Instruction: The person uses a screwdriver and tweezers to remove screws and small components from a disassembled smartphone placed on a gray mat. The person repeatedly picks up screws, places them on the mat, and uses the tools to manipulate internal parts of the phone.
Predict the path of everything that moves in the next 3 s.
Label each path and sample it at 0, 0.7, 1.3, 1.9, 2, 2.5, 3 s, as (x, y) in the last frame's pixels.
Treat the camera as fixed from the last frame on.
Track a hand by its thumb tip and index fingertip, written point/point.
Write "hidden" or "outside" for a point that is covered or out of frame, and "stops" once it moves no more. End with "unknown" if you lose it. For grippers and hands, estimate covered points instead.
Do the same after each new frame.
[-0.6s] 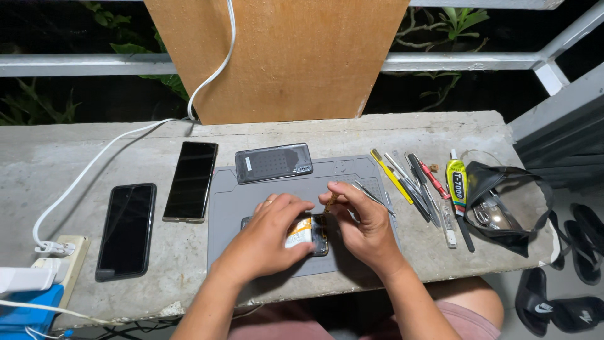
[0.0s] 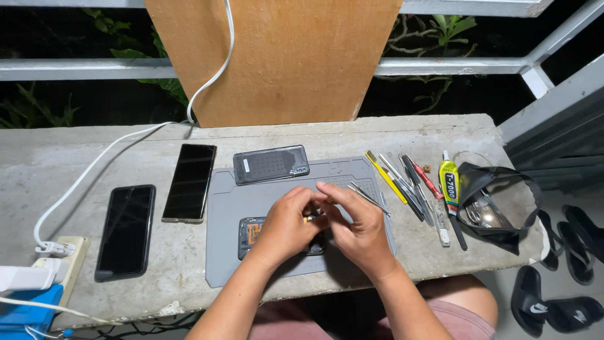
gold precision screwdriver: (317, 210) (315, 215) (314, 214) (293, 207) (290, 211) (272, 202) (271, 201)
left hand: (325, 216)/(314, 213) (324, 218)/(319, 210) (326, 219)/(325, 214) (321, 209)/(304, 216) (320, 205)/(303, 221) (304, 188)/(282, 214) (304, 188)/(281, 214)
right hand: (320, 207)/(316, 186) (320, 207)/(315, 185) (325, 204)/(319, 190) (356, 196)/(356, 179) (355, 201)/(355, 187) (341, 224)/(332, 217) (339, 224)/(330, 217)

